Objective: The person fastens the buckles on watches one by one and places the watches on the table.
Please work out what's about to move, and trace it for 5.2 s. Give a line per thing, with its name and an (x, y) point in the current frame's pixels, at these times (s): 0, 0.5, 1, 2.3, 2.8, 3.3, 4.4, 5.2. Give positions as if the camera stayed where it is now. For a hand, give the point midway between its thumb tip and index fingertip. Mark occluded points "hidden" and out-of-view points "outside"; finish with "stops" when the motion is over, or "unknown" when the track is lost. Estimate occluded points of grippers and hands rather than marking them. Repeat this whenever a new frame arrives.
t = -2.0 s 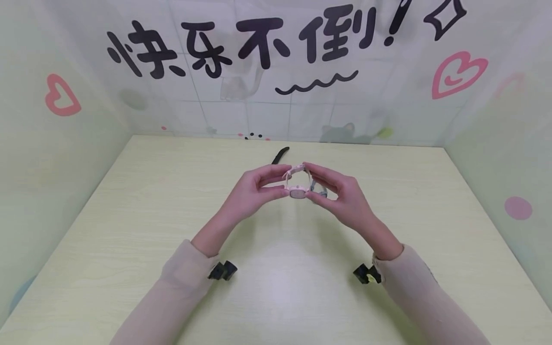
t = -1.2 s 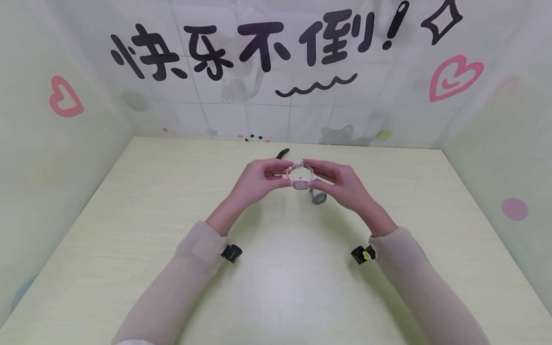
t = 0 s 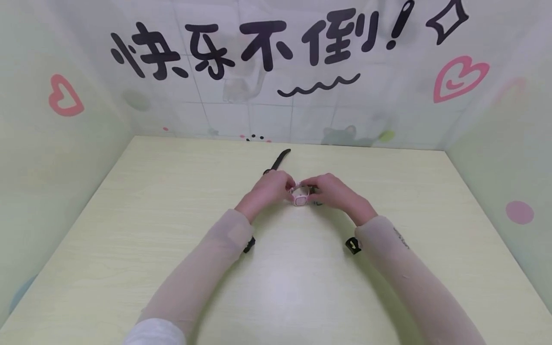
black strap watch: (273, 169) (273, 169) (273, 169) (273, 169) (268, 177) (264, 178) (261, 181) (268, 187)
left hand: (287, 193) (288, 194) (287, 192) (273, 177) (261, 177) (256, 181) (255, 185) (260, 185)
right hand: (295, 193) (296, 194) (296, 193) (295, 182) (285, 172) (276, 167) (270, 156) (280, 157)

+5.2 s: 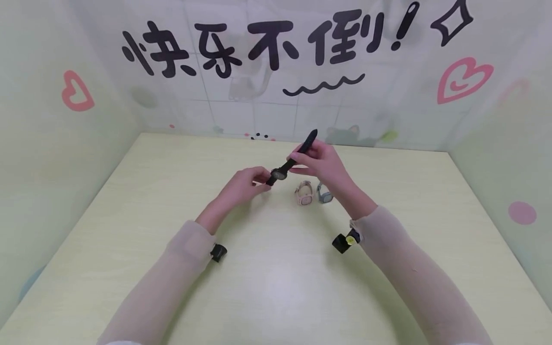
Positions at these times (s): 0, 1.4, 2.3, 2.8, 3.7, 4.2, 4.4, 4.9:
black strap watch: (279, 173) (285, 168) (289, 174) (293, 180) (293, 185) (293, 186) stops
left hand: (264, 183) (275, 179) (257, 159) (259, 155) (272, 160) (277, 162) stops
right hand: (285, 155) (295, 149) (304, 145) (312, 153) (297, 167) (293, 169) stops

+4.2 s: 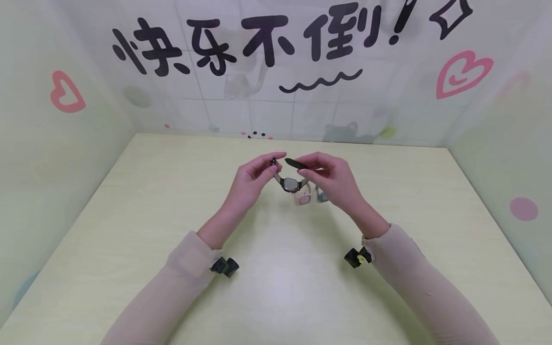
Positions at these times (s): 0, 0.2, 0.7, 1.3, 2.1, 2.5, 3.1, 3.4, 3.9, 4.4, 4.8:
left hand: (273, 161) (274, 161) (272, 163) (272, 165) (273, 168) (269, 163) (271, 166) (270, 169) (267, 170) (269, 167) (268, 172)

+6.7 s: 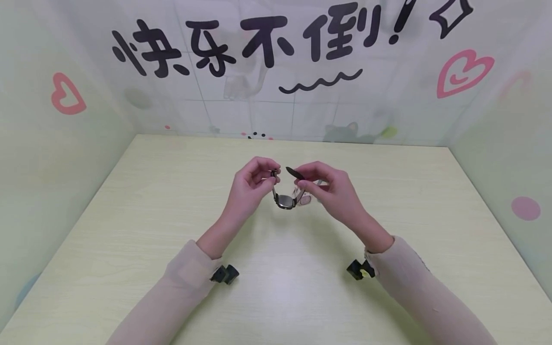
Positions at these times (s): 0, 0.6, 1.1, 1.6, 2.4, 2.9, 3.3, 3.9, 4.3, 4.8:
black strap watch: (285, 200) (289, 200) (292, 200) (293, 198) (293, 197) (291, 196) (291, 194) (291, 190) stops
left hand: (269, 174) (269, 173) (268, 169) (269, 171) (275, 176) (279, 176) (283, 176) (293, 177) (293, 180) (292, 185)

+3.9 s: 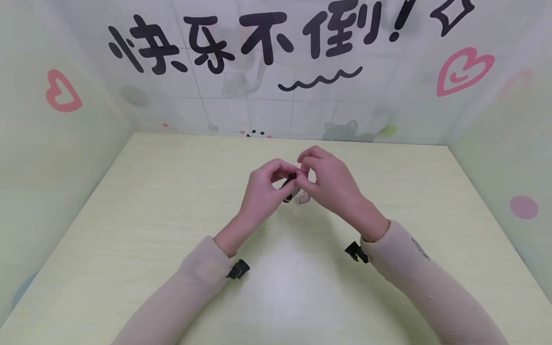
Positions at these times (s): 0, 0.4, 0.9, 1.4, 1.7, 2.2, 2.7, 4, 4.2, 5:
left hand: (292, 176) (292, 179) (291, 184) (290, 184) (289, 184) (287, 183) (285, 183) (287, 185) stops

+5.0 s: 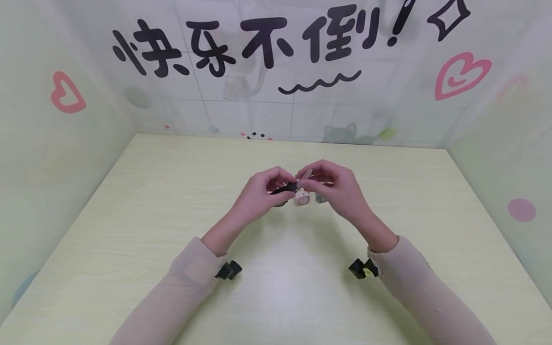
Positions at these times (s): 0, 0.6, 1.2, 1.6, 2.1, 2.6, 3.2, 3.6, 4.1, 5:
left hand: (288, 188) (285, 183) (280, 178) (280, 178) (286, 183) (286, 183) (286, 186) (282, 190) (278, 193) (267, 196)
right hand: (293, 179) (298, 174) (293, 180) (293, 182) (290, 185) (293, 184) (290, 186) (284, 189) (282, 195) (286, 196)

